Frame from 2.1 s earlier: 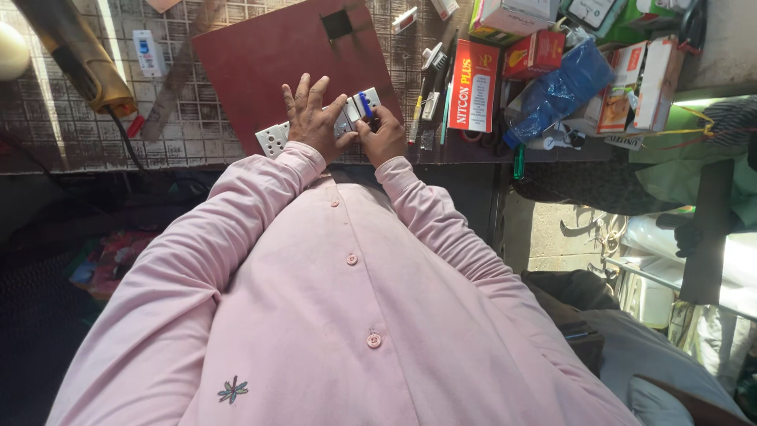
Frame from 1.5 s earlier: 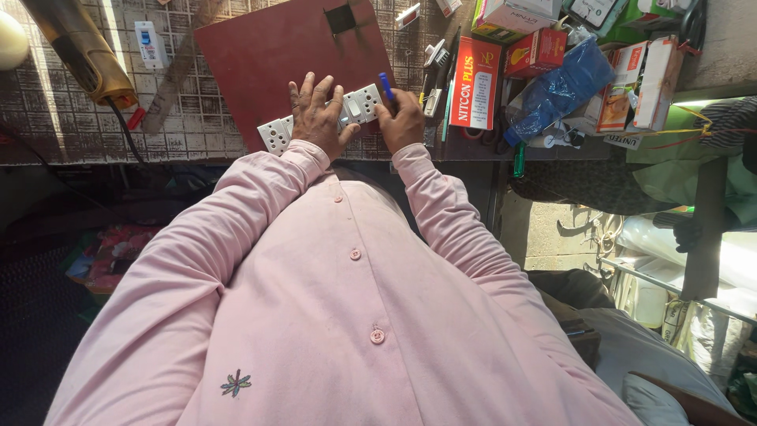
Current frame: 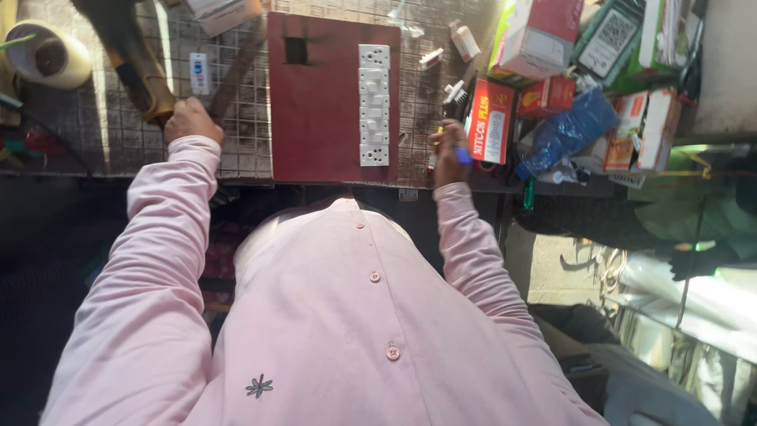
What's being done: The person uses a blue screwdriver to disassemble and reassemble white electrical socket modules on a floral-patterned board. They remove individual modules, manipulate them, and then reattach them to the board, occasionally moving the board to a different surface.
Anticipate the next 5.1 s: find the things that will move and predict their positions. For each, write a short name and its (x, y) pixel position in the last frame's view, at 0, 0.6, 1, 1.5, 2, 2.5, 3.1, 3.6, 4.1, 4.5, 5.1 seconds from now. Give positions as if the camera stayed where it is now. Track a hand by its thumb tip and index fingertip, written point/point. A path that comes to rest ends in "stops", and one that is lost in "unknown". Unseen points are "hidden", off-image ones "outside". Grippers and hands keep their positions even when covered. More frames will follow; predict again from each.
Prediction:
blue-capped pen-like screwdriver: (455, 147) (403, 189) (403, 187) (418, 181) (419, 181) (402, 154) (401, 113) (408, 78) (389, 59) (396, 66) (433, 164)
steel ruler: (239, 69) (244, 117) (329, 95) (334, 104) (356, 107) (356, 103) stops
left hand: (219, 121)/(198, 107) (257, 172)/(241, 171) (317, 133)/(296, 117) (333, 169)/(316, 107) (361, 169)/(348, 104) (364, 175)/(350, 104) (366, 172)/(352, 103) (366, 173)/(352, 102) (366, 172)/(353, 103) (366, 172)/(354, 102) (377, 137)/(362, 66)
right hand: (450, 122)/(441, 120) (388, 177)/(398, 164) (386, 175)/(397, 160) (403, 170)/(410, 155) (403, 171)/(410, 158) (400, 149)/(403, 133) (401, 105)/(404, 86) (401, 55)/(404, 44) (384, 28)/(377, 18) (392, 38)/(389, 24) (422, 149)/(429, 142)

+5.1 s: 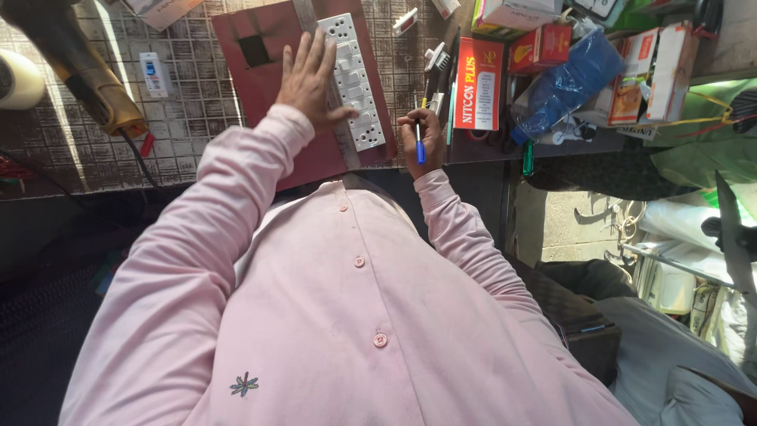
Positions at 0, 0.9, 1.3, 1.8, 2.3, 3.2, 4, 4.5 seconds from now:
blue-capped pen-like screwdriver: (419, 138) (422, 43) outside (373, 2) outside (343, 6) (391, 7) (381, 21)
left hand: (355, 117)/(328, 40) (360, 138)/(355, 41) (363, 137)/(357, 40) (362, 138)/(359, 41) (362, 137)/(359, 41) (362, 137)/(361, 50) (361, 137)/(343, 38) (362, 137)/(346, 41)
right hand: (405, 123)/(412, 115) (400, 29)/(395, 31) outside (350, 4)/(359, 4) (347, 4)/(356, 1) (319, 9)/(327, 5) (366, 2)/(372, 1) (361, 23)/(366, 21)

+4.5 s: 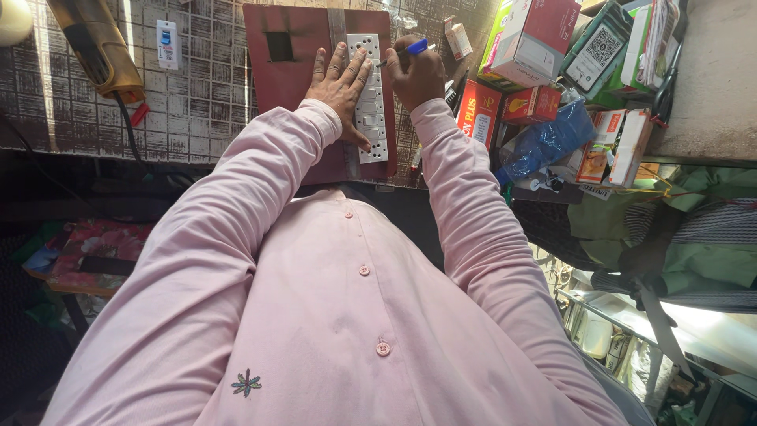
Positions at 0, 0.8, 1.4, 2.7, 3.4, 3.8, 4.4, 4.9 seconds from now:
blue-capped pen-like screwdriver: (407, 52) (410, 64) (405, 68) (405, 86) (407, 98) (405, 100) (411, 113) (406, 116)
right hand: (388, 49)/(393, 48) (393, 60)/(398, 62) (388, 67)/(393, 66) (385, 83)/(391, 83) (390, 95)/(396, 95) (387, 96)/(392, 97) (395, 108)/(399, 110) (388, 112)/(395, 113)

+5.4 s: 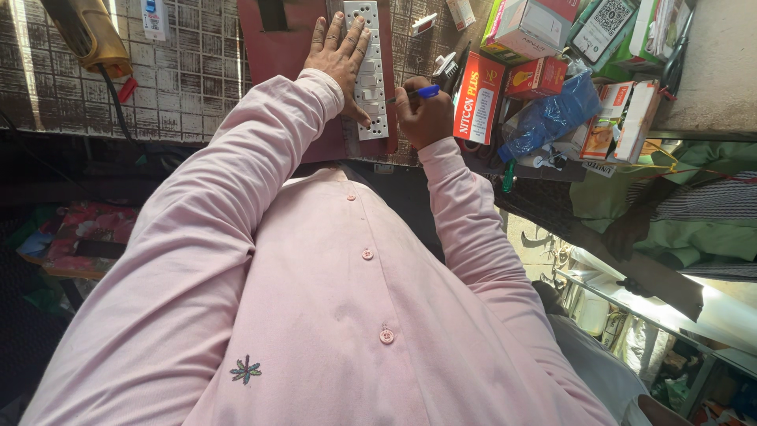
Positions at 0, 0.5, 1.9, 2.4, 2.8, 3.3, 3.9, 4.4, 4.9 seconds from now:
blue-capped pen-like screwdriver: (415, 95) (409, 105) (409, 126) (403, 130) (388, 131) (388, 129) (389, 93) (383, 92) (394, 80)
right hand: (398, 89)/(404, 91) (391, 98)/(397, 99) (393, 121)/(399, 120) (385, 123)/(390, 122) (368, 126)/(376, 124) (373, 123)/(378, 122) (371, 88)/(378, 87) (365, 89)/(373, 89) (373, 75)/(379, 76)

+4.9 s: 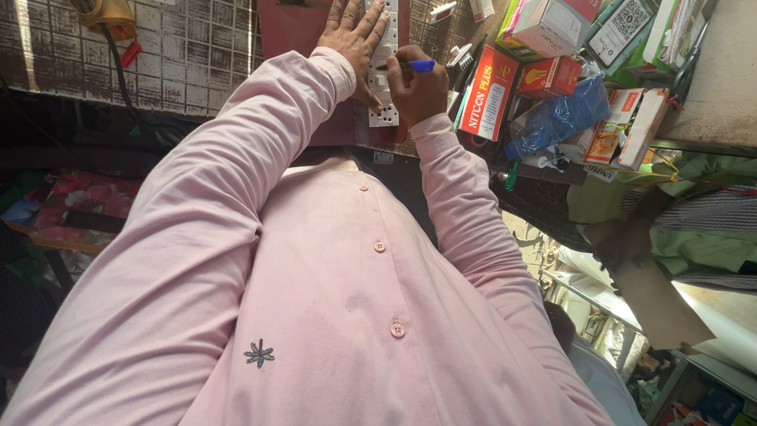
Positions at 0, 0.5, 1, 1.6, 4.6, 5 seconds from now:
blue-capped pen-like screwdriver: (409, 66) (399, 61) (398, 60) (437, 82) (415, 31) (406, 19)
left hand: (376, 114)/(386, 9) (377, 113)/(387, 8) (378, 113)/(389, 6) (377, 95)/(386, 5) (355, 41)/outside (356, 44)/outside
right hand: (388, 59)/(394, 60) (379, 56)/(387, 54) (379, 56)/(387, 55) (419, 70)/(422, 74) (391, 21)/(396, 24) (382, 12)/(391, 12)

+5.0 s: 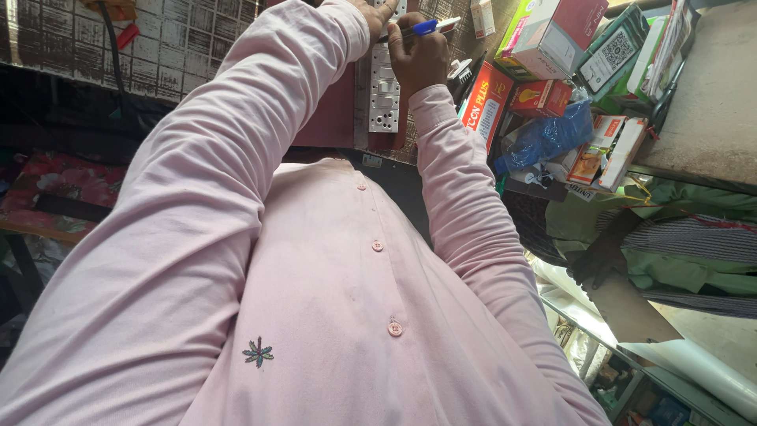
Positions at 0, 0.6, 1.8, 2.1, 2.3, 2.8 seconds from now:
blue-capped pen-like screwdriver: (410, 31) (407, 31) (423, 19) outside outside outside
left hand: (358, 49)/outside (372, 44)/outside (393, 7)/outside (380, 61)/(395, 9) stops
right hand: (387, 21)/(396, 23) (384, 18)/(392, 22) (402, 1)/(406, 7) outside outside outside

